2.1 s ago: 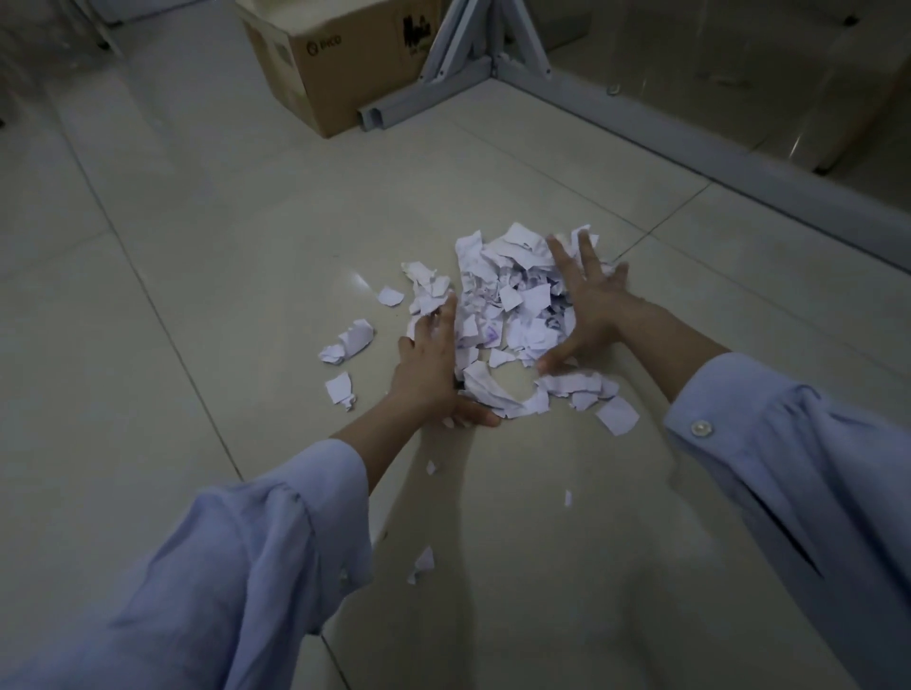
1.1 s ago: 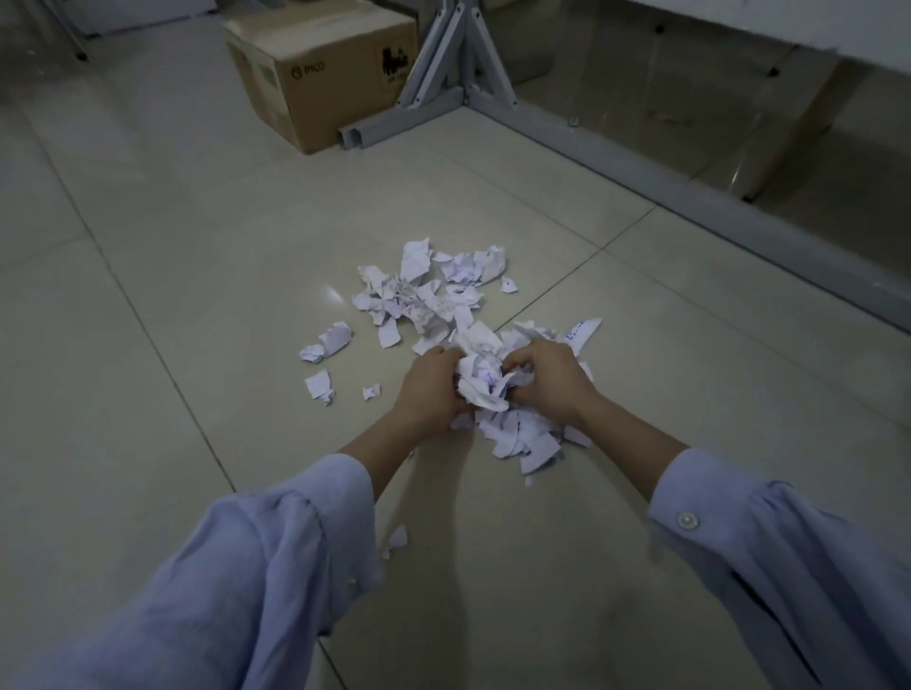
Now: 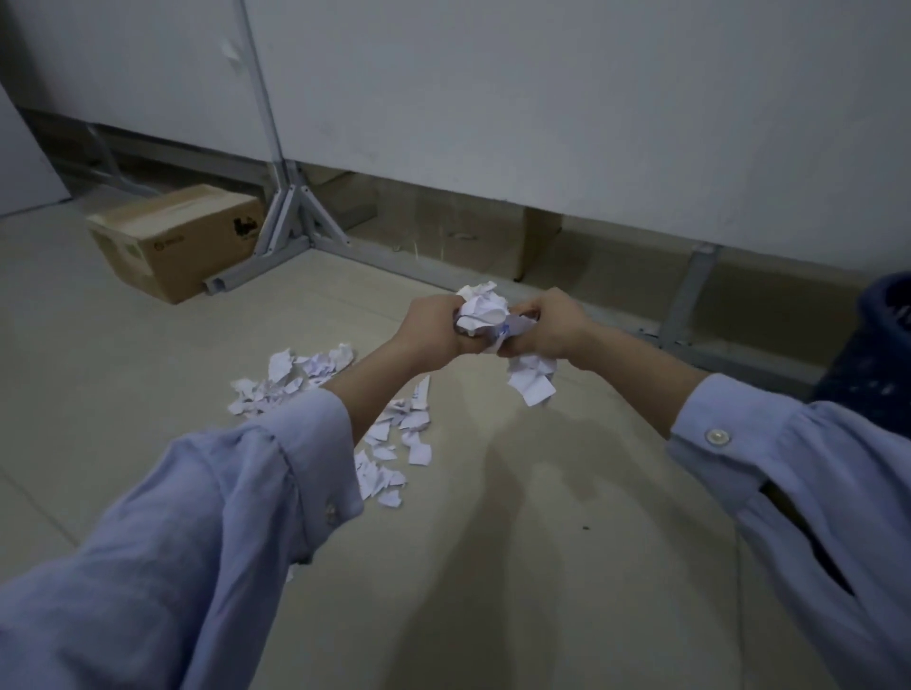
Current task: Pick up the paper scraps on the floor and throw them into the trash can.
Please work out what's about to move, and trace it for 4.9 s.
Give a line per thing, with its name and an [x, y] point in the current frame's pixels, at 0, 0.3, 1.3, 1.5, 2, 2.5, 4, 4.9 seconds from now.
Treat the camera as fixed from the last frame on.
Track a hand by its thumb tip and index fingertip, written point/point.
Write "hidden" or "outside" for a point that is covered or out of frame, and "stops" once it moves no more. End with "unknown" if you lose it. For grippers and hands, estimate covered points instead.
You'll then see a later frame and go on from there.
bunch of white paper scraps: [494, 320] [552, 290] outside outside outside outside hidden hidden
left hand: [494, 334]/[469, 328] [551, 311]/[522, 301] outside outside outside outside outside outside
right hand: [495, 350]/[496, 332] [548, 330]/[550, 309] outside outside outside outside outside outside

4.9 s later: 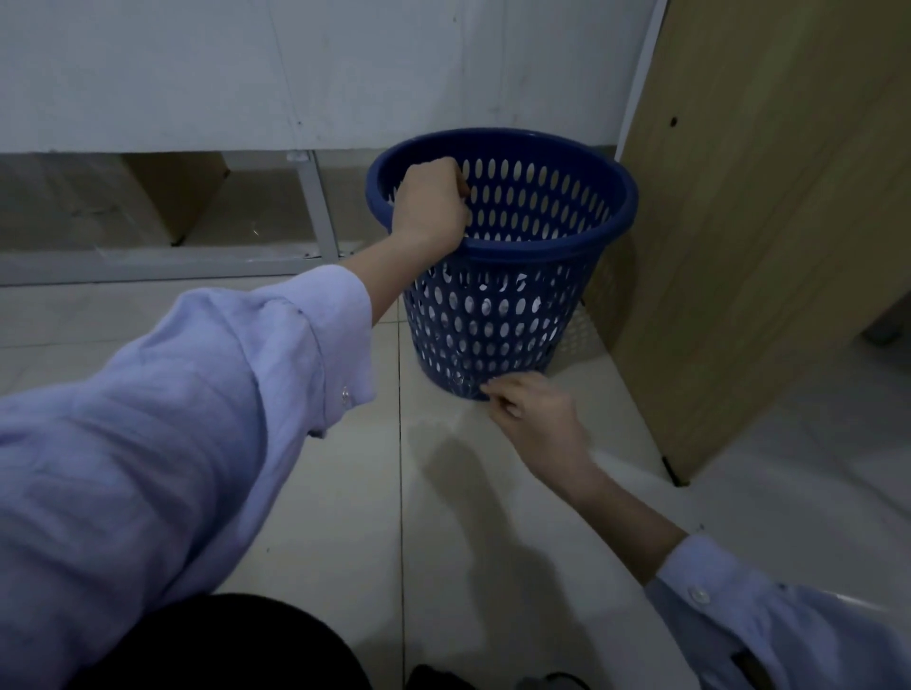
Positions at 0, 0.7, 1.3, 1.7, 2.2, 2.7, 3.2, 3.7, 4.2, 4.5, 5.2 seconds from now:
left hand: [445, 196]/[456, 191] [447, 191]/[458, 192] [342, 161]/[314, 111] outside outside unknown
right hand: [497, 402]/[489, 388] [513, 202]/[522, 255] [441, 150]/[452, 141] [224, 119]/[259, 99] outside outside outside outside [22, 528]/outside outside outside

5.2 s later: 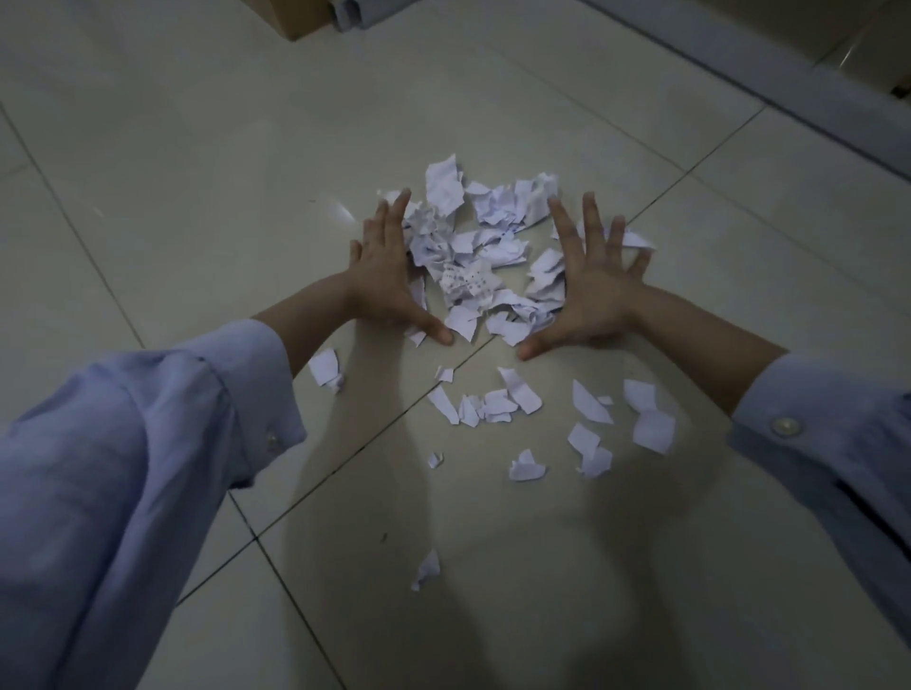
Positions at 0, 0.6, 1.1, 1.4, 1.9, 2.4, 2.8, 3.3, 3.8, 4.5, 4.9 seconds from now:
bunch of white paper scraps: [477, 259] [485, 269] [509, 280] [541, 257] [665, 172] outside hidden hidden hidden hidden hidden
left hand: [454, 337]/[410, 193] [496, 326]/[470, 221] [520, 323]/[510, 262] [552, 315]/[540, 258] [688, 269]/[690, 179] outside unknown
right hand: [517, 355]/[549, 197] [481, 335]/[488, 224] [532, 295]/[516, 270] [542, 293]/[550, 262] [658, 252]/[694, 195] outside unknown

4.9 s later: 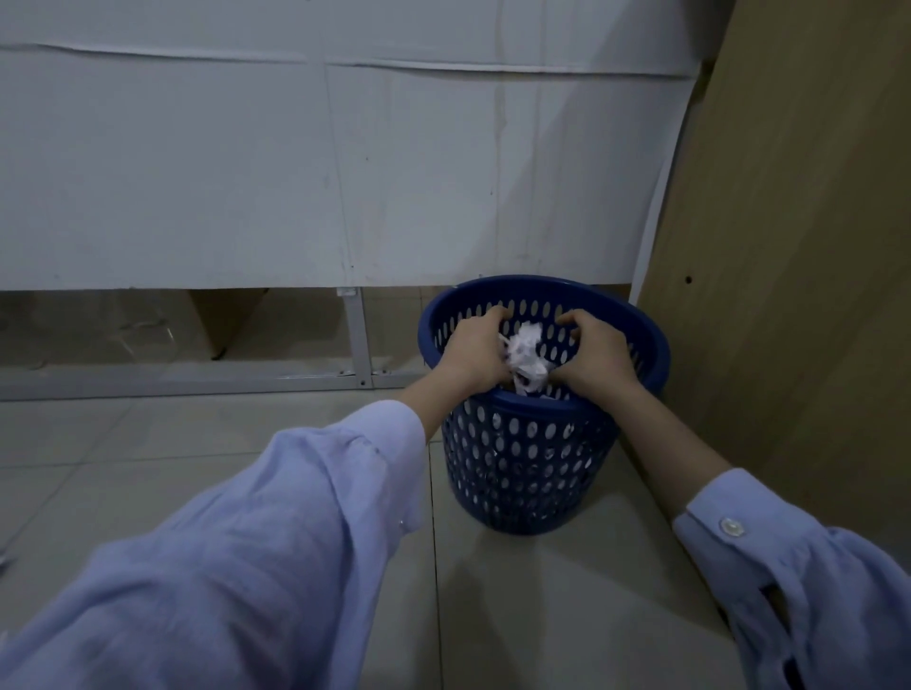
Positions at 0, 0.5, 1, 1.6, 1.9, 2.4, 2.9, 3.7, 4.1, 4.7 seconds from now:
left hand: [518, 372]/[505, 313] [486, 337]/[497, 309] [328, 317]/[346, 271] outside outside outside outside outside outside outside
right hand: [547, 375]/[558, 321] [576, 338]/[560, 327] [468, 311]/[451, 298] [28, 288]/outside outside outside outside outside outside outside

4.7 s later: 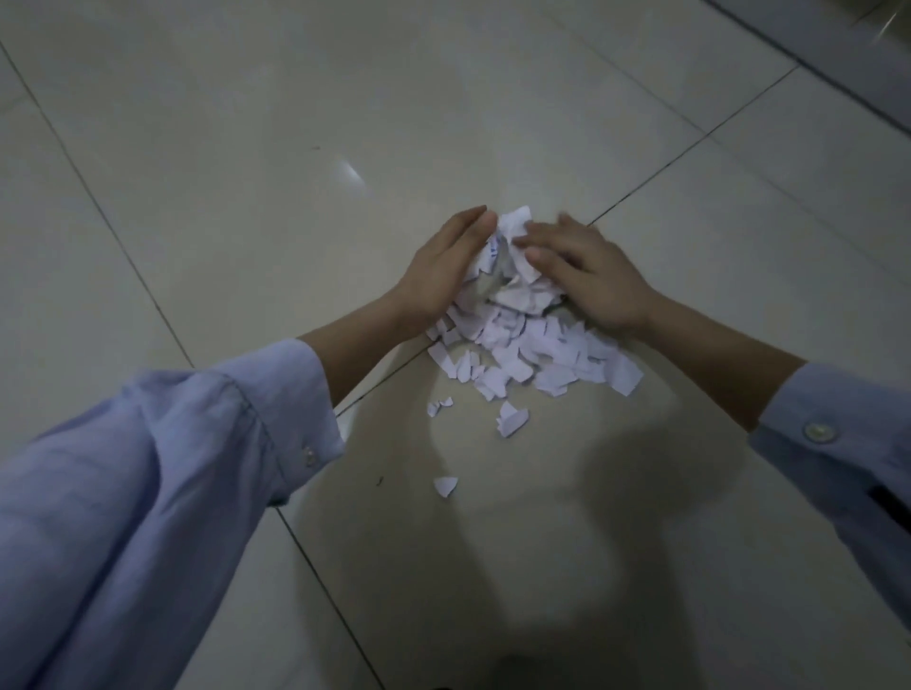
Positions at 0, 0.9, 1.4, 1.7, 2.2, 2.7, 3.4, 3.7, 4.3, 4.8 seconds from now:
bunch of white paper scraps: [520, 316] [516, 371] [511, 373] [519, 379] [514, 372] [511, 363] [542, 325] [582, 271] [815, 160] outside
left hand: [497, 212]/[492, 216] [466, 511]/[416, 340] [497, 478]/[458, 310] [500, 467]/[483, 296] [515, 441]/[504, 315] [518, 402]/[503, 351] [528, 351]/[509, 340] [579, 308]/[552, 293] [877, 289]/[884, 227] unknown
right hand: [530, 250]/[517, 239] [617, 401]/[648, 288] [534, 485]/[553, 313] [543, 493]/[543, 316] [519, 414]/[526, 343] [526, 397]/[514, 363] [548, 369]/[552, 348] [647, 322]/[609, 304] outside unknown

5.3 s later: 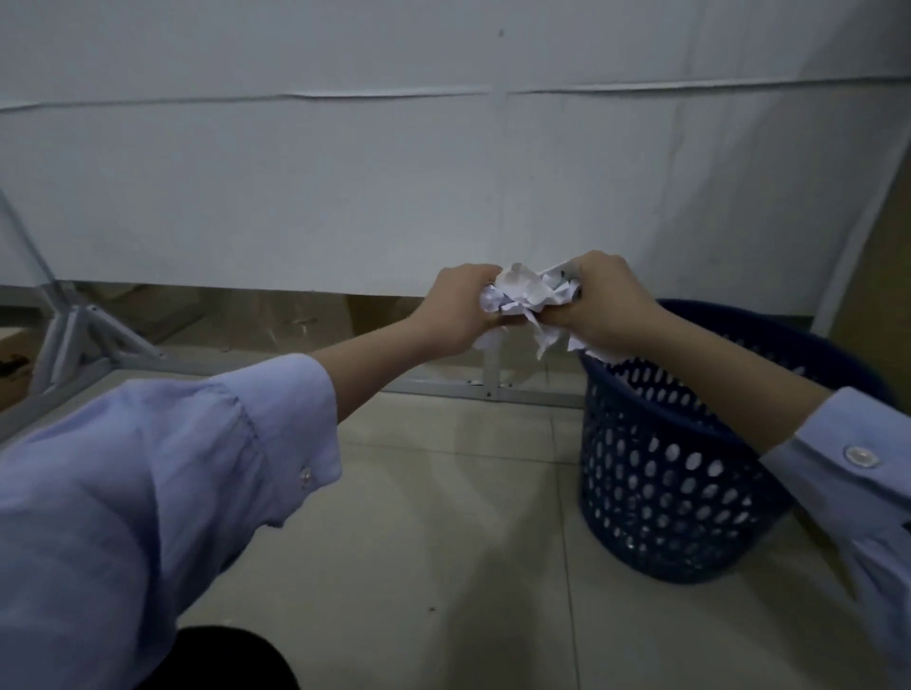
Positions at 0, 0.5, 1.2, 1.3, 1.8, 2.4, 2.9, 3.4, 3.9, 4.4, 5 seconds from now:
bunch of white paper scraps: [530, 292] [709, 345] [708, 372] [708, 373] hidden hidden hidden hidden hidden hidden hidden
pointed white paper scrap: hidden [663, 444] [677, 659] [677, 659] [677, 659] [677, 659] [685, 567] [694, 463] hidden hidden hidden
left hand: [521, 319]/[503, 306] [676, 345]/[665, 357] [689, 390]/[677, 361] [689, 394]/[679, 353] [684, 386]/[679, 330] [669, 376]/[668, 344] [671, 376]/[670, 346] [666, 366]/[667, 344] [671, 368]/[668, 344] [604, 306]/[603, 278] [276, 231]/[265, 178]
right hand: [524, 311]/[539, 315] [703, 364]/[712, 366] [706, 384]/[714, 340] [719, 381]/[722, 335] [783, 336]/[771, 317] [642, 650]/[616, 583] [647, 677]/[640, 675] [696, 460]/[683, 450] [727, 390]/[711, 373] [704, 331]/[692, 314] [389, 231]/[376, 213]

